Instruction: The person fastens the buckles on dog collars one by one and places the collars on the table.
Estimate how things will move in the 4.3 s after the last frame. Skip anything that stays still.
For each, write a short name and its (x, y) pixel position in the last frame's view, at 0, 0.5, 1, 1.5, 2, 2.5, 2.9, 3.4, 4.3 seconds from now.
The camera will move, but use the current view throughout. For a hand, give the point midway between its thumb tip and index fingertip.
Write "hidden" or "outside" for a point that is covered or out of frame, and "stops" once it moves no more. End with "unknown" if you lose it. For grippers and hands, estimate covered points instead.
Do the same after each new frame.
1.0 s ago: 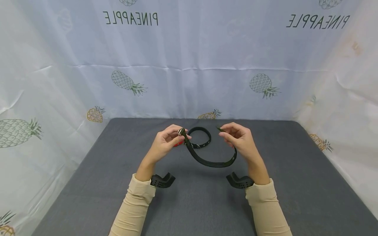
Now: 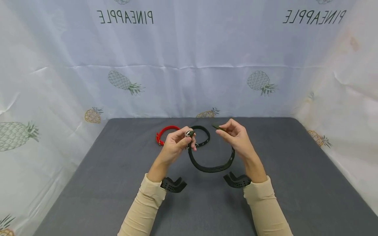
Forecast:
olive green dog collar: (210, 169) (209, 173) (205, 166) (206, 165) (207, 158) (207, 154) stops
left hand: (192, 138) (192, 134) (190, 130) (190, 130) (197, 136) (198, 140) (199, 142) stops
right hand: (220, 131) (215, 131) (219, 123) (218, 125) (215, 129) (214, 133) (214, 136) (216, 139) (215, 140)

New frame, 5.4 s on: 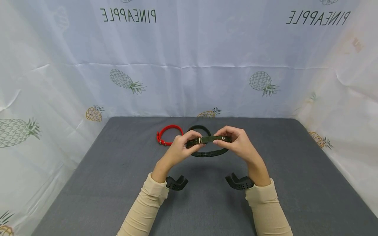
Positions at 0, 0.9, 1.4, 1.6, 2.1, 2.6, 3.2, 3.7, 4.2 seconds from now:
olive green dog collar: (208, 154) (207, 154) (207, 155) (207, 155) (206, 156) (205, 156) (205, 157) (204, 157) (203, 160)
right hand: (215, 141) (211, 142) (208, 143) (207, 144) (208, 144) (206, 144) (205, 145) (203, 145) (201, 146)

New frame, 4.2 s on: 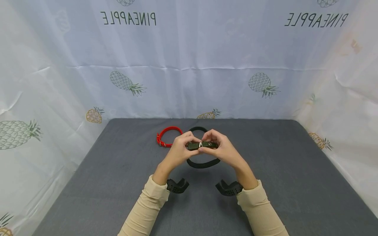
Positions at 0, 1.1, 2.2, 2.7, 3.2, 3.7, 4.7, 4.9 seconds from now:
left hand: (203, 149) (203, 149) (202, 146) (201, 145) (201, 144) (201, 145) (199, 143) (198, 143)

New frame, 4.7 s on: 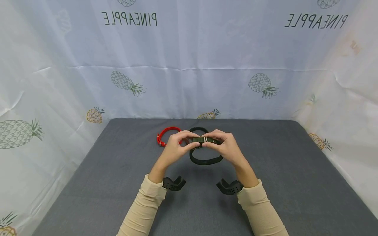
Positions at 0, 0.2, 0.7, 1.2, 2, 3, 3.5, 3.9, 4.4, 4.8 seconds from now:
left hand: (199, 143) (199, 143) (196, 141) (191, 137) (190, 135) (195, 138) (199, 140) stops

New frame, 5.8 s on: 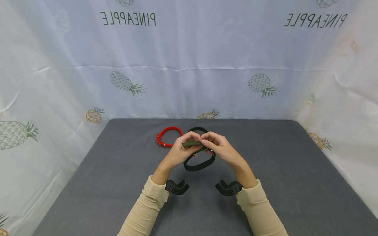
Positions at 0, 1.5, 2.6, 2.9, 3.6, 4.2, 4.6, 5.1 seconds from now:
olive green dog collar: (199, 157) (200, 145) (199, 148) (199, 148) (198, 148) (199, 150) (199, 150) (198, 146)
left hand: (202, 146) (199, 140) (201, 146) (202, 146) (202, 147) (201, 145) (201, 145) (197, 139)
right hand: (200, 142) (209, 133) (207, 141) (208, 143) (208, 145) (204, 143) (205, 146) (208, 138)

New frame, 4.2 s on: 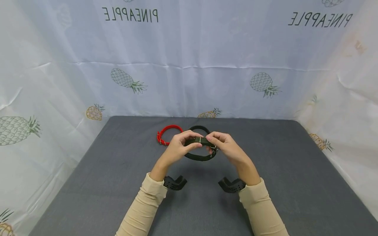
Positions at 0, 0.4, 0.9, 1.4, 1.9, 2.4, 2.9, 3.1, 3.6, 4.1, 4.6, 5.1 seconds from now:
olive green dog collar: (200, 149) (201, 149) (200, 145) (198, 143) (201, 141) (207, 137) (215, 131) (217, 130) (220, 130) (225, 131) (227, 133) (227, 137)
left hand: (203, 144) (203, 144) (199, 138) (195, 133) (194, 133) (189, 131) stops
right hand: (206, 142) (207, 145) (210, 137) (211, 139) (213, 136) (219, 134) (224, 133) (225, 134) (228, 136) (230, 137) (232, 140) (230, 144)

